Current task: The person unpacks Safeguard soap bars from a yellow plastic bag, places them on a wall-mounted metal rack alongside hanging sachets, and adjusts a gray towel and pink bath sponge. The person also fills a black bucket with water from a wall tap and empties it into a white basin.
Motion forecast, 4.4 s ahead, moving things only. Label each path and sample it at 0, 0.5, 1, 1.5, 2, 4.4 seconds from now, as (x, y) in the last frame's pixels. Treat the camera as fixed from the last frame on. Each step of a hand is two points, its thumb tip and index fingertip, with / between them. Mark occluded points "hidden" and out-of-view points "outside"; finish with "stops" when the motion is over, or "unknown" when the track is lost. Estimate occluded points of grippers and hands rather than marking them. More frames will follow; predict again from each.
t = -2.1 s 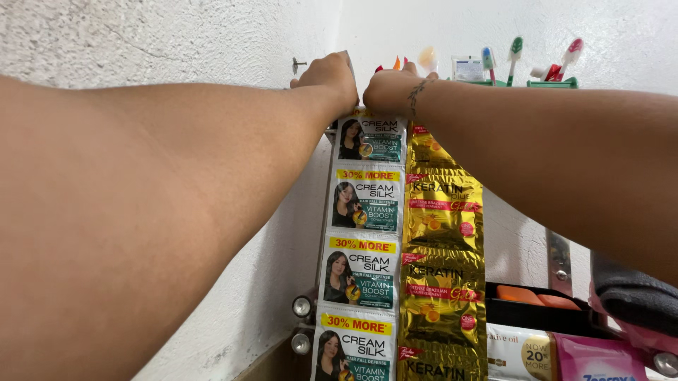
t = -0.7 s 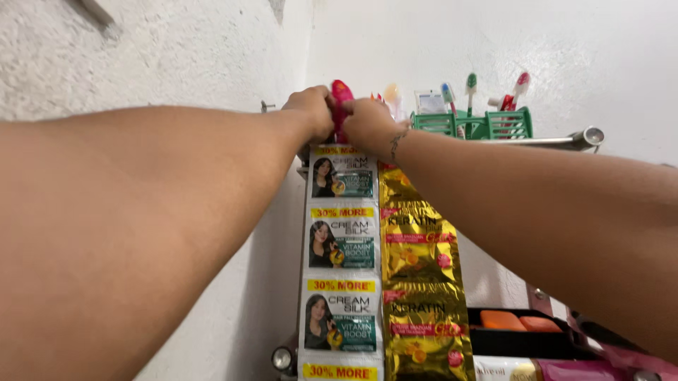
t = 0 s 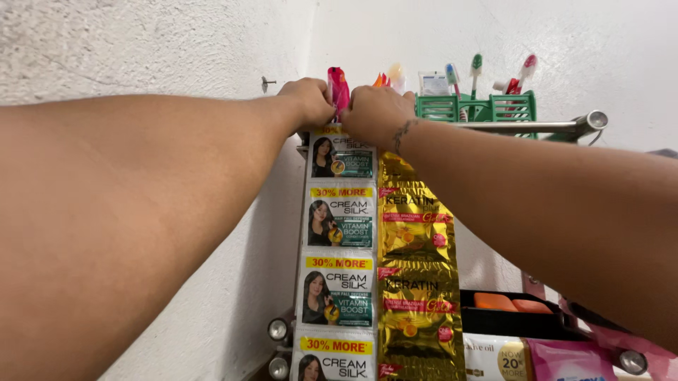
left hand: (332, 113)/(328, 109) (329, 113)/(328, 112) (328, 100)/(320, 75) (417, 174)/(404, 187) outside unknown
right hand: (345, 112)/(355, 117) (342, 127)/(347, 126) (359, 107)/(353, 110) (462, 214)/(443, 212) outside unknown

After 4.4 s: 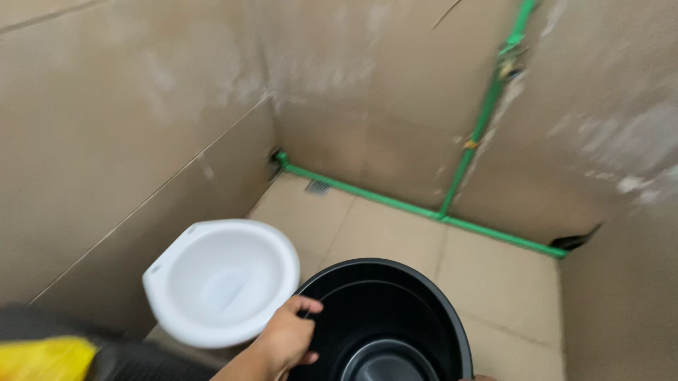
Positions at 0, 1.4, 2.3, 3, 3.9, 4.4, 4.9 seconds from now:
black bucket: (381, 333) (441, 249) (437, 185) (439, 177) (414, 170) (418, 192) (430, 188)
left hand: (307, 325)/(317, 310) (473, 124)/(462, 126) (438, 136)/(439, 136) (419, 131)/(409, 141) (350, 147)/(334, 157) (344, 166)/(337, 172) (390, 117)/(382, 136)
right hand: (446, 377)/(458, 379) (523, 308)/(522, 310) (507, 207)/(508, 221) (505, 200)/(496, 200) (483, 196)/(473, 200) (487, 195)/(484, 198) (503, 193)/(501, 186)

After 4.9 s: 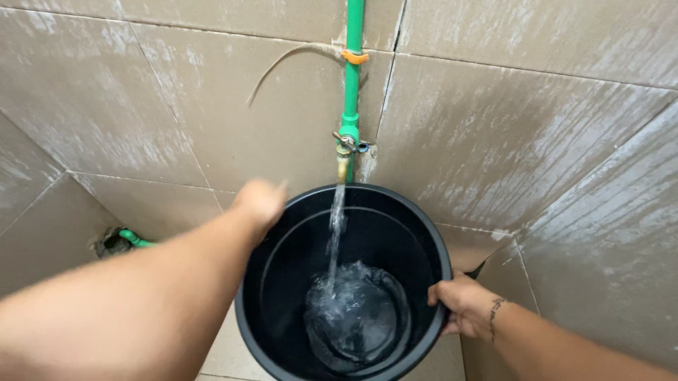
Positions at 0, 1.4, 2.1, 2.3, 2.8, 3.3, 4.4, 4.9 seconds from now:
black bucket: (343, 284) (156, 280) outside outside (82, 255) outside outside outside
left hand: (283, 187)/(276, 213) (165, 266)/(164, 268) (154, 224)/(171, 239) (84, 147)/(143, 150) (21, 337)/outside outside outside outside
right hand: (432, 301)/(434, 274) (230, 173)/(232, 164) (60, 149)/(50, 144) (2, 154)/outside (186, 165)/(187, 158) (224, 248)/(228, 266) (84, 318)/(88, 305) (87, 313)/(94, 295)

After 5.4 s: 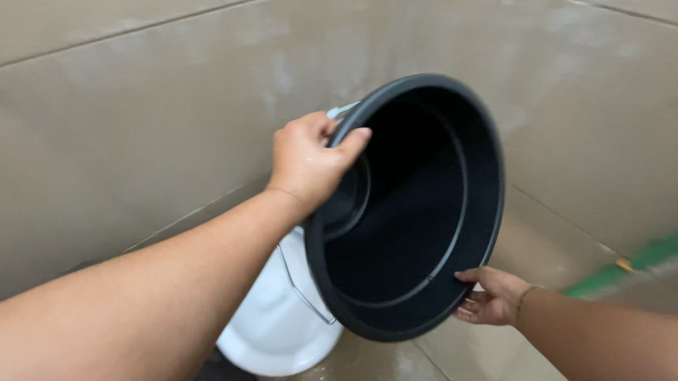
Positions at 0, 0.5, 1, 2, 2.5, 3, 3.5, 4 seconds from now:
black bucket: (394, 210) (505, 317) (558, 368) (575, 364) (575, 364) hidden hidden hidden
left hand: (363, 132)/(336, 144) (443, 239)/(413, 233) (505, 307)/(493, 306) (511, 318)/(488, 321) (415, 260)/(422, 268) outside outside outside
right hand: (459, 276)/(460, 281) outside outside outside (482, 250)/(476, 250) (204, 308)/(205, 313) outside/(53, 374) outside

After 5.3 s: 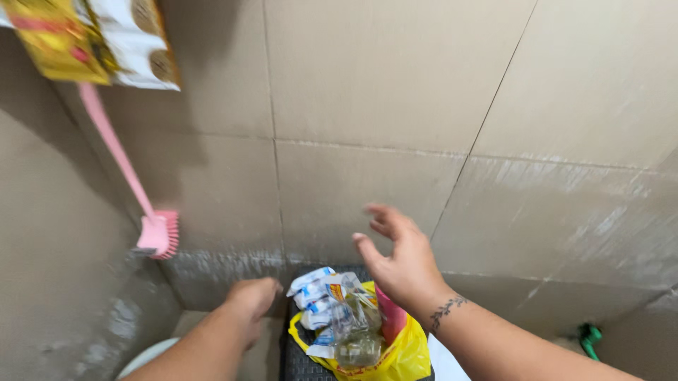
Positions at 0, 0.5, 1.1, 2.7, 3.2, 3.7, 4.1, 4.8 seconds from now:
left hand: (277, 287)/(269, 290) (205, 199)/(295, 213) unknown
right hand: (357, 238)/(367, 209) (350, 309)/(332, 268) unknown

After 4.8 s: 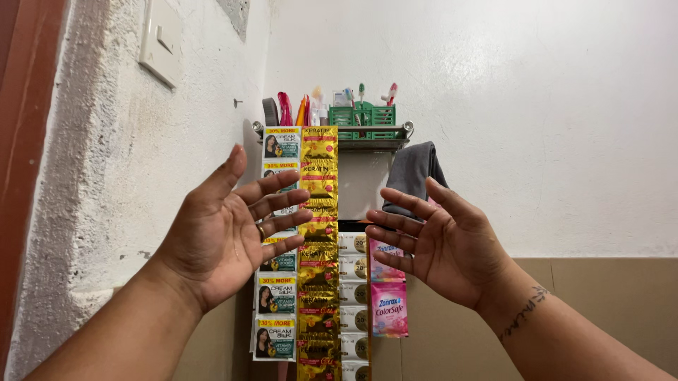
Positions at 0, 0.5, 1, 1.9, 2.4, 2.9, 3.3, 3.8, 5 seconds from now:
pink Zonrox sachet strip: (389, 286) (389, 286) (389, 286) (389, 286) (389, 286) (390, 276) (400, 279) (387, 267) (353, 257)
gold Keratin sachet strip: (319, 254) (319, 254) (319, 254) (325, 236) (325, 235) (325, 242) stops
left hand: (234, 146)/(297, 180) (236, 203)/(290, 227) (295, 231)/(304, 241) (285, 204)/(278, 202) (319, 206)/(315, 212) (320, 217)/(313, 215) (317, 221)/(305, 206) (317, 224)/(312, 217) (324, 213)/(327, 234)
right hand: (430, 180)/(383, 196) (425, 207)/(378, 224) (396, 207)/(368, 218) (341, 204)/(339, 201) (341, 217)/(337, 216) (385, 238)/(402, 238) (396, 234)/(403, 239) (396, 227)/(394, 229) (366, 215)/(365, 217)

